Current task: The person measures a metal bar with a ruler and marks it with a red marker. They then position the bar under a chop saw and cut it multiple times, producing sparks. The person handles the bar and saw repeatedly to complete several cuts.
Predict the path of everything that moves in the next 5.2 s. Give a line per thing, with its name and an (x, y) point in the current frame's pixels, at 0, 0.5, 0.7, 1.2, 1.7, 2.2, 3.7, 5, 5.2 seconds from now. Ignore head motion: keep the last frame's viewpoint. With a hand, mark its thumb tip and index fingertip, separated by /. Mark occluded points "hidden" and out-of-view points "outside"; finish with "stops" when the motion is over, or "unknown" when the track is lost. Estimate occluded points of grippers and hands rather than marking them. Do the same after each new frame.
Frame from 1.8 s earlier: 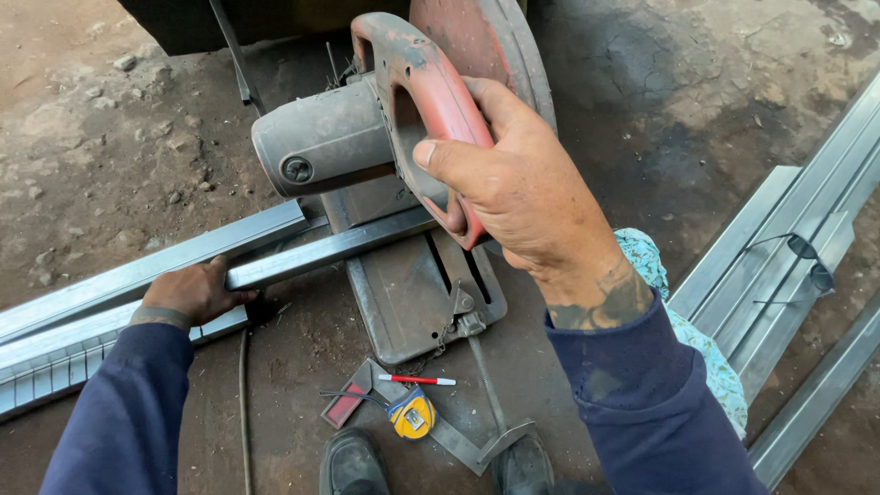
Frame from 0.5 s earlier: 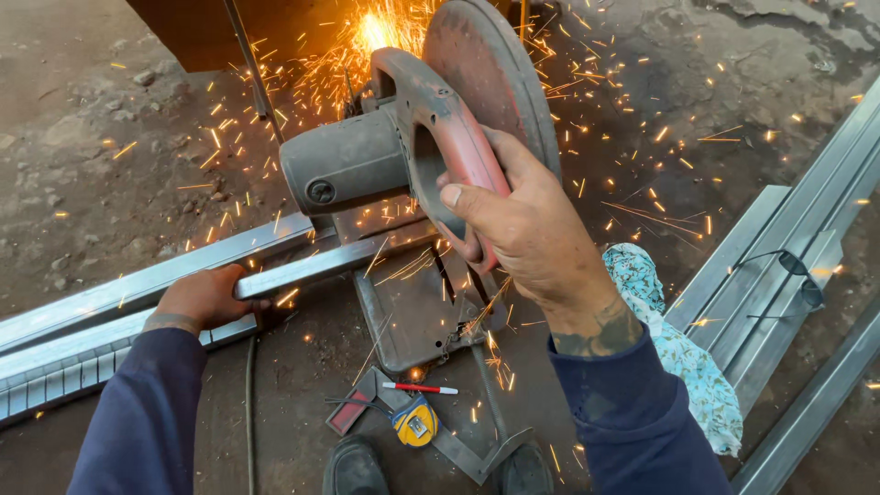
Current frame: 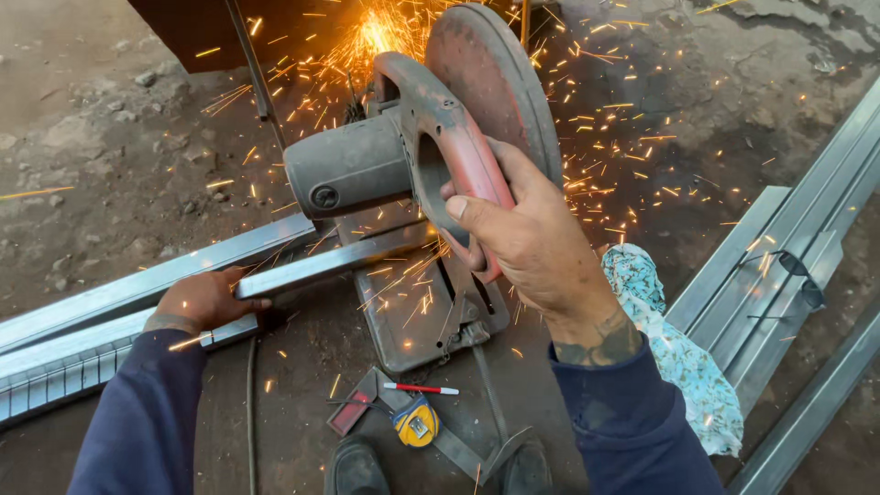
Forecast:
red and grey chop saw: (432, 148) (435, 157) (434, 153) (423, 127) (434, 131) (431, 119) (428, 122) (432, 128) (432, 129)
long galvanized square metal bar: (249, 287) (251, 287) (252, 287) (259, 286) (262, 284) stops
left hand: (270, 305)/(232, 298) (269, 305)/(238, 291) (269, 303)/(234, 292) (278, 307)/(244, 295) (281, 307)/(252, 286) (283, 306)/(247, 293) (286, 301)/(258, 279) (280, 303)/(249, 283) (283, 301)/(248, 284)
right hand: (456, 202)/(452, 154) (458, 219)/(455, 168) (454, 207)/(453, 152) (437, 160)/(435, 127) (441, 159)/(437, 126) (436, 138)/(430, 115) (439, 145)/(432, 118) (440, 159)/(432, 127) (440, 162)/(435, 137)

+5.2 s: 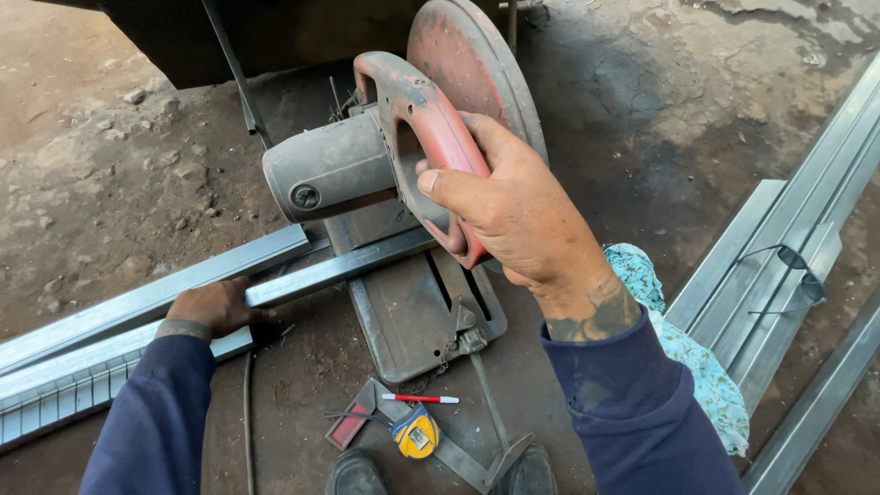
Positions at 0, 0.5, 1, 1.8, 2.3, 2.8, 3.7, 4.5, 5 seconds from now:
right hand: (423, 173)/(419, 147) (425, 172)/(419, 136) (423, 158)/(417, 129) (422, 164)/(413, 136) (430, 184)/(420, 150) (429, 189)/(422, 153) (438, 198)/(425, 151) (439, 208)/(432, 164) (439, 210)/(430, 174)

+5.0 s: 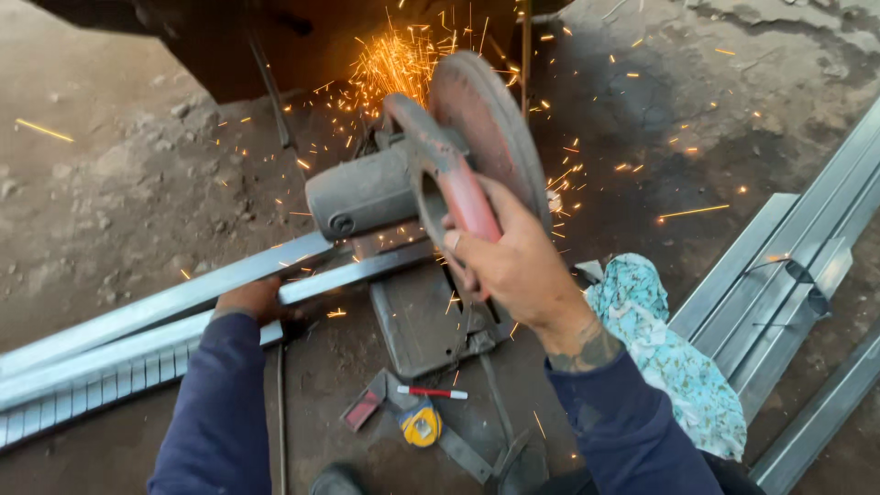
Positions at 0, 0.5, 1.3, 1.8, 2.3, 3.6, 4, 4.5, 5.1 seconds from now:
red and grey chop saw: (435, 180) (436, 191) (426, 170) (421, 167) (423, 171) (419, 160) (424, 161) (430, 174) (433, 177)
right hand: (450, 239)/(443, 206) (453, 248)/(450, 202) (433, 197)/(443, 142) (437, 202)/(426, 171) (438, 209)/(431, 183) (429, 178)/(425, 146) (431, 184)/(426, 153) (446, 218)/(435, 176) (445, 221)/(435, 182)

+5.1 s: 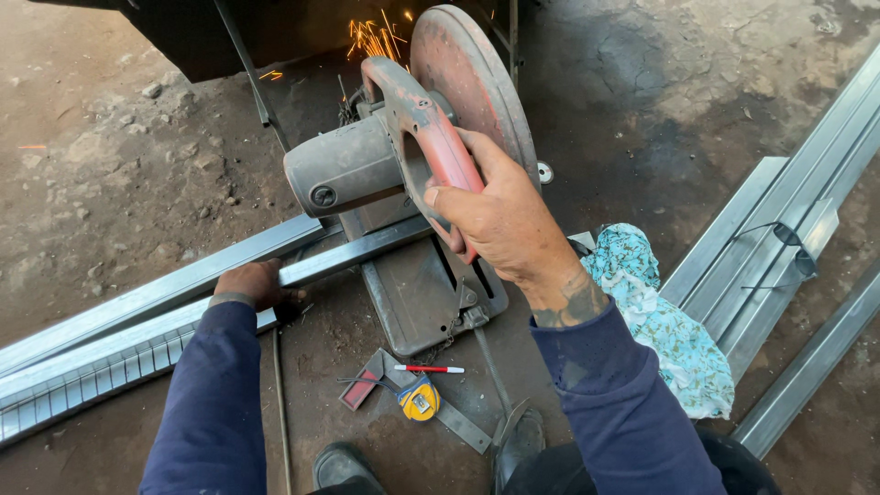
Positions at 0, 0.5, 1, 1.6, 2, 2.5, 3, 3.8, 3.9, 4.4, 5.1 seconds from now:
red and grey chop saw: (419, 146) (420, 152) (423, 152) (426, 156) (416, 134) (407, 129) (413, 138) (423, 150) (424, 149) (426, 153) (430, 159)
right hand: (435, 191)/(422, 151) (431, 202)/(439, 140) (434, 204)/(444, 142) (436, 222)/(447, 160) (420, 169)/(429, 116) (418, 162)/(423, 102) (422, 176)/(431, 118) (431, 198)/(440, 135) (431, 199)/(442, 137) (434, 207)/(445, 144) (439, 223)/(453, 154)

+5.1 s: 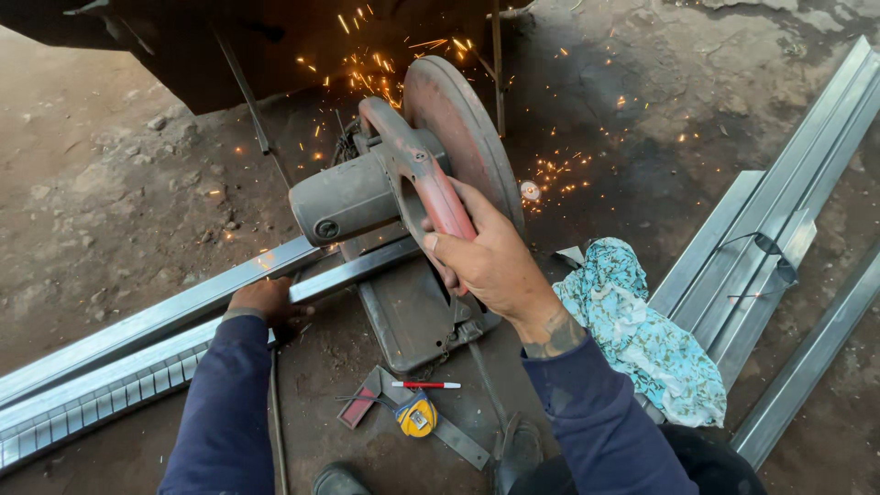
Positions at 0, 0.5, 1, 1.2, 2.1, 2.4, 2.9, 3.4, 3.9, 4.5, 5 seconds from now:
red and grey chop saw: (415, 183) (408, 176) (404, 173) (399, 161) (406, 170) (407, 171) (411, 178) (415, 183) (407, 170) (394, 154) (399, 166)
left hand: (309, 311)/(288, 291) (309, 310)/(288, 285) (305, 313)/(289, 291) (312, 306)/(291, 289) (320, 308)/(294, 283) (318, 307)/(292, 288) (324, 307)/(295, 292) (320, 307)/(301, 282) (316, 309)/(295, 290) (323, 301)/(300, 286) (326, 302)/(302, 287)
right hand: (424, 241)/(436, 178) (416, 226)/(426, 167) (415, 211)/(421, 155) (409, 190)/(416, 135) (413, 209)/(421, 156) (416, 218)/(421, 162) (415, 224)/(426, 164) (422, 239)/(431, 178) (412, 212)/(417, 158) (401, 178)/(403, 128) (412, 208)/(417, 156)

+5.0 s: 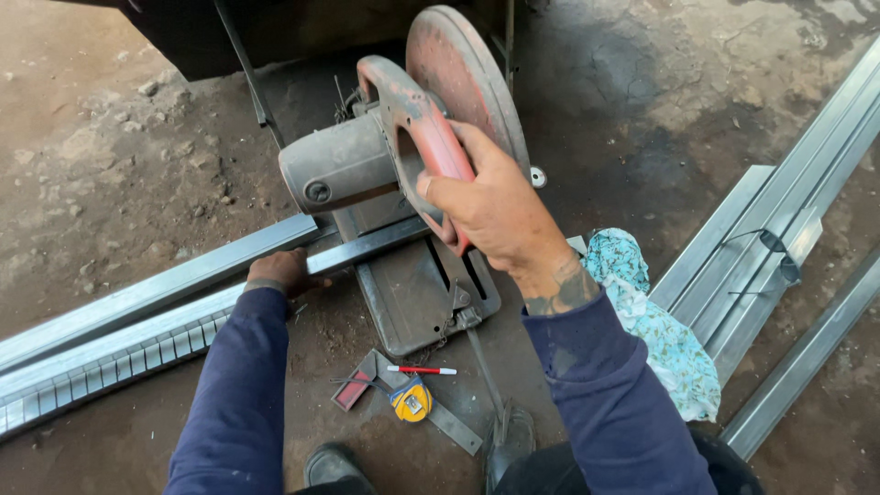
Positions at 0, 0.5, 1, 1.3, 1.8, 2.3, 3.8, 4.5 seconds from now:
red and grey chop saw: (411, 142) (418, 151) (423, 156) (426, 160) (418, 150) (408, 132) (418, 150) (420, 155)
right hand: (424, 188)/(430, 133) (424, 202)/(436, 140) (430, 210)/(439, 146) (434, 217)/(443, 150) (426, 197)/(430, 138) (416, 160)/(420, 102) (424, 198)/(432, 137) (428, 208)/(437, 142)

